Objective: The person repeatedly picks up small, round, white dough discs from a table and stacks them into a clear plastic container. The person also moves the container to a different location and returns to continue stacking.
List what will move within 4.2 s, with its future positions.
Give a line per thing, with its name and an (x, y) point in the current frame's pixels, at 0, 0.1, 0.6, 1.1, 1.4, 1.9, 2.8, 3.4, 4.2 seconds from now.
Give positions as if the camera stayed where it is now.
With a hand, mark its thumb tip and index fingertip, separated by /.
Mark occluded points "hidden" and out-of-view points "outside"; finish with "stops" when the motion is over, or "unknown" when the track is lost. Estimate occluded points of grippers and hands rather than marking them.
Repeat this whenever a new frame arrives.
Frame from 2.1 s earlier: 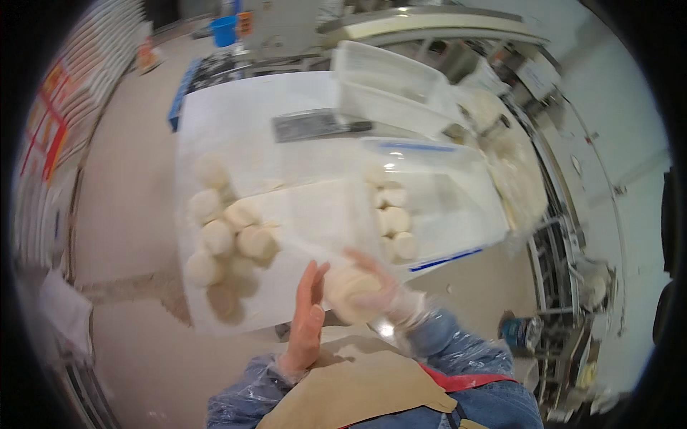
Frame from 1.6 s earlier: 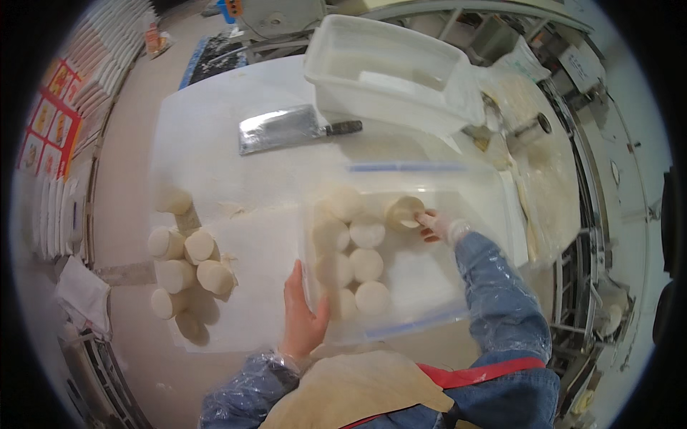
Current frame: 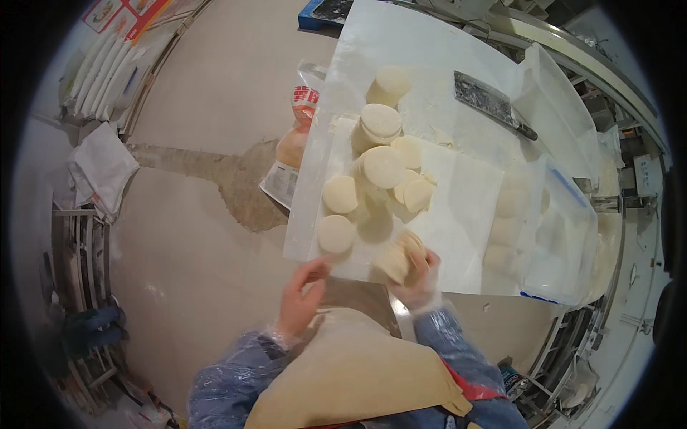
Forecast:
stack of round dough wrappers: (398, 257) (410, 275) (370, 257) (467, 289) (577, 272) (532, 273) stops
stack of round dough wrappers: (382, 167) (382, 167) (382, 167) (382, 167) (382, 167) (382, 167) (433, 224) (454, 209) (562, 263)
left hand: (321, 281)/(324, 257) (318, 279)/(319, 257) (318, 277)/(321, 259) (449, 269)/(451, 247) (513, 260)/(510, 219) (503, 265)/(505, 228) (388, 254)/(395, 221) (385, 273)/(394, 254) (519, 257)/(515, 214)
right hand: (385, 269)/(400, 247) (384, 278)/(393, 255) (371, 284)/(374, 259) (446, 310)/(474, 262) (558, 281)/(558, 255) (529, 279)/(526, 260) (418, 236)/(448, 211) (433, 208)/(464, 186) (563, 265)/(559, 245)

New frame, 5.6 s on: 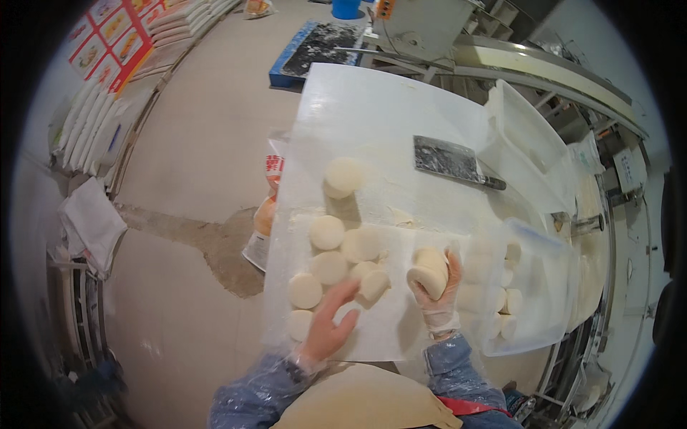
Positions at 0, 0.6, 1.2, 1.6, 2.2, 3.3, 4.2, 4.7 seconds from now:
stack of round dough wrappers: (428, 272) (397, 225) (499, 315) (506, 282) hidden hidden hidden hidden
stack of round dough wrappers: (361, 246) (361, 246) (361, 246) (361, 246) (361, 246) (361, 242) (373, 279) (369, 224)
short stack of round dough wrappers: (370, 280) (370, 280) (370, 280) (370, 280) (370, 280) (367, 276) (374, 290) (364, 232)
left hand: (355, 311)/(358, 280) (353, 329)/(360, 312) (469, 320)/(469, 282) (479, 314)/(471, 276) (361, 313)/(358, 304) (367, 302)/(352, 287) (369, 308)/(358, 279) (361, 341)/(364, 317)
right hand: (408, 267)/(431, 245) (394, 244)/(407, 224) (502, 323)/(511, 287) (510, 280)/(505, 274) (403, 282)/(403, 273) (363, 237)/(364, 227) (378, 290)/(377, 267) (372, 250)/(382, 228)

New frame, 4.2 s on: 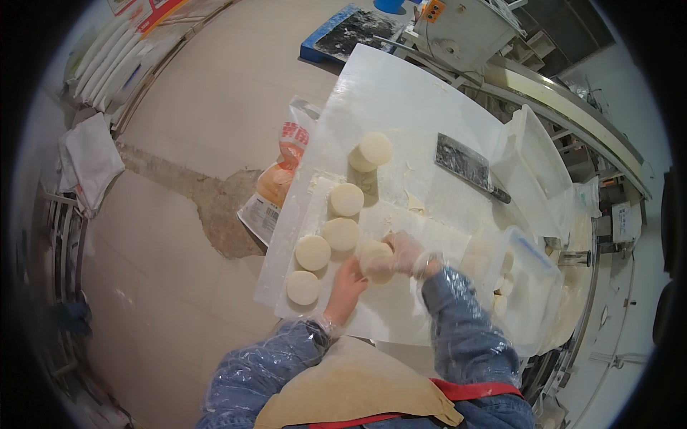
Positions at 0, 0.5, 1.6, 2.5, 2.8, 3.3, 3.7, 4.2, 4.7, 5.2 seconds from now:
stack of round dough wrappers: (376, 257) (385, 202) (401, 282) (514, 268) stops
short stack of round dough wrappers: (376, 267) (379, 209) (398, 290) hidden hidden hidden hidden hidden hidden hidden
stack of round dough wrappers: (346, 199) (346, 199) (346, 199) (346, 199) (346, 199) (350, 199) (369, 219) (347, 242) (354, 242) (363, 252)
short stack of round dough wrappers: (340, 234) (340, 234) (340, 234) (340, 234) (340, 234) (340, 234) (340, 234) (346, 253) (349, 249) (357, 258)
left hand: (369, 283)/(363, 254) (357, 314)/(365, 290) (383, 260)/(384, 243) (460, 311)/(455, 282) (343, 294)/(342, 280) (277, 298)/(280, 290) (282, 290)/(286, 284) (303, 262)/(300, 248) (292, 277)/(293, 265) (296, 295)/(300, 289)
right hand: (379, 269)/(381, 247) (381, 229)/(395, 209) (396, 290)/(420, 260) (505, 271)/(502, 268) (424, 222)/(418, 224) (346, 195)/(358, 183) (365, 216)/(371, 202) (348, 264)/(352, 237) (359, 266)/(368, 242) (360, 260)/(373, 240)

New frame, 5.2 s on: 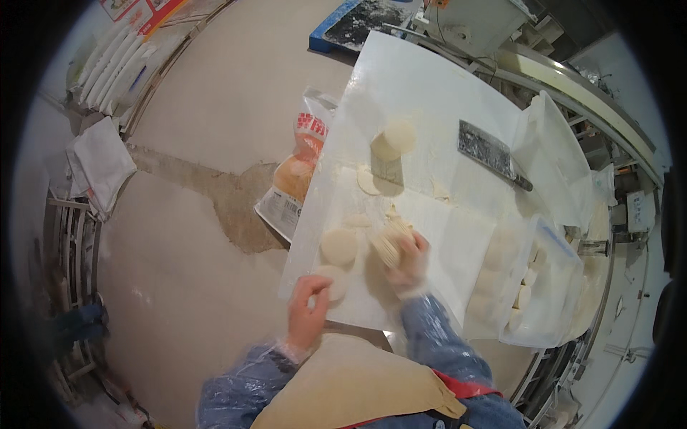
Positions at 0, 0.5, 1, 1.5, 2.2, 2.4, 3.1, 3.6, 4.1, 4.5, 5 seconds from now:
stack of round dough wrappers: (392, 243) (408, 271) (560, 313) (517, 322) hidden hidden hidden hidden hidden (522, 322) (522, 322)
short stack of round dough wrappers: (385, 250) (403, 277) (552, 313) hidden hidden hidden hidden hidden hidden hidden hidden
stack of round dough wrappers: (339, 247) (339, 247) (339, 247) (339, 247) (340, 243) (353, 245) (368, 284) (385, 269) (390, 295) (552, 305) (525, 300)
short stack of round dough wrappers: (332, 282) (332, 282) (332, 282) (332, 282) (332, 282) (332, 282) (364, 294) (379, 276) (390, 305) (553, 306) hidden
left hand: (323, 290)/(326, 284) (352, 283)/(357, 275) (489, 307)/(488, 270) (490, 303)/(490, 270) (295, 297)/(292, 283) (292, 297)/(291, 286) (325, 315)/(322, 292) (304, 313)/(305, 299) (372, 276)/(381, 266) (498, 294)/(496, 259) (493, 288)/(486, 255)
right hand: (387, 252)/(400, 231) (390, 273)/(428, 247) (548, 317)/(548, 294) (512, 329)/(505, 311) (342, 238)/(353, 229) (357, 247)/(369, 232) (353, 288)/(373, 257) (368, 265)/(370, 241) (389, 306)/(406, 271) (547, 302)/(549, 288) (535, 291)/(533, 283)

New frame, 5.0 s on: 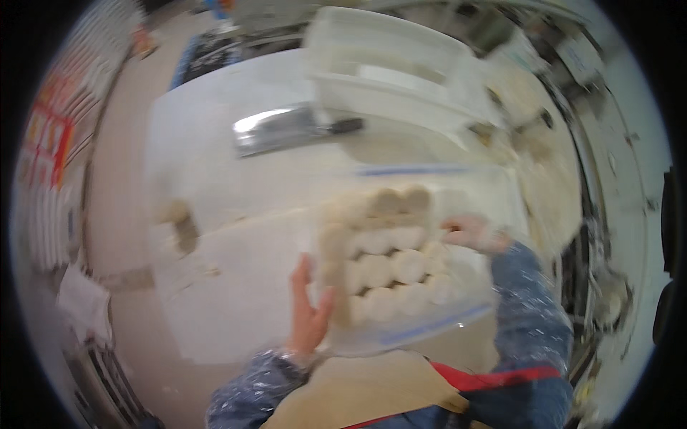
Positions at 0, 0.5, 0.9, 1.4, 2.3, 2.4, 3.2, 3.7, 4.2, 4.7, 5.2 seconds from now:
tall stack of round dough wrappers: (172, 212) (179, 203) (210, 241) (211, 269) (182, 310) (171, 317) (165, 319) (456, 277) (413, 283) (189, 340) (156, 322)
left hand: (327, 288)/(298, 256) (183, 231)/(177, 215) (187, 276)/(181, 252) (183, 305)/(181, 291) (156, 285)/(196, 259) (152, 285)/(187, 261) (150, 296)/(188, 261) (275, 294)/(285, 247) (406, 311)/(384, 228) (184, 321)/(188, 277) (161, 311)/(166, 275)
right hand: (440, 242)/(441, 229) (182, 204)/(196, 202) (208, 251)/(222, 216) (211, 270)/(208, 245) (196, 313)/(202, 280) (191, 322)/(185, 296) (177, 329)/(164, 296) (448, 298)/(473, 221) (400, 307)/(442, 231) (215, 345)/(179, 314) (177, 333)/(164, 325)

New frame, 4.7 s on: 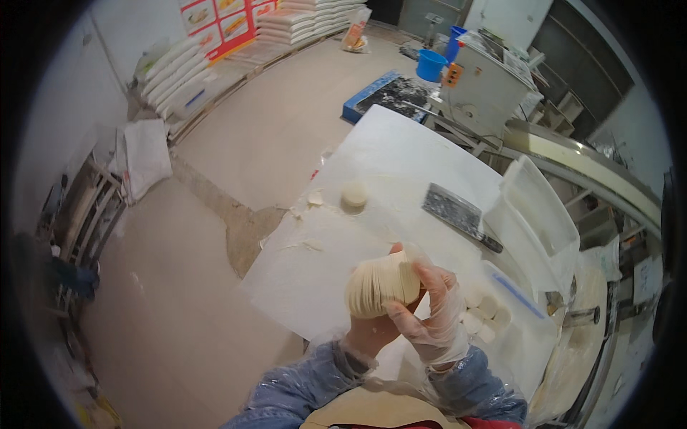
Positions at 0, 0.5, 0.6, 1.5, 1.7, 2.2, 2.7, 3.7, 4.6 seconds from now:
tall stack of round dough wrappers: (381, 285) (328, 252) (332, 253) (397, 285) (339, 284) (298, 259) (359, 236) (486, 340) hidden
small clump of dough wrappers: hidden (390, 252) (390, 256) (536, 209) (520, 214) stops
left hand: (354, 270)/(398, 248) (322, 244)/(349, 228) (326, 246)/(350, 229) (390, 277)/(394, 262) (342, 271)/(341, 263) (296, 253)/(302, 244) (338, 211)/(369, 218) (443, 302)/(439, 271) (368, 211)/(361, 199)
right hand: (395, 303)/(419, 264) (333, 272)/(338, 257) (340, 266)/(344, 257) (539, 235)/(532, 239) (456, 227)/(453, 232) (367, 191)/(375, 192) (371, 227)/(375, 207) (489, 337)/(483, 335) (396, 228)/(399, 229)

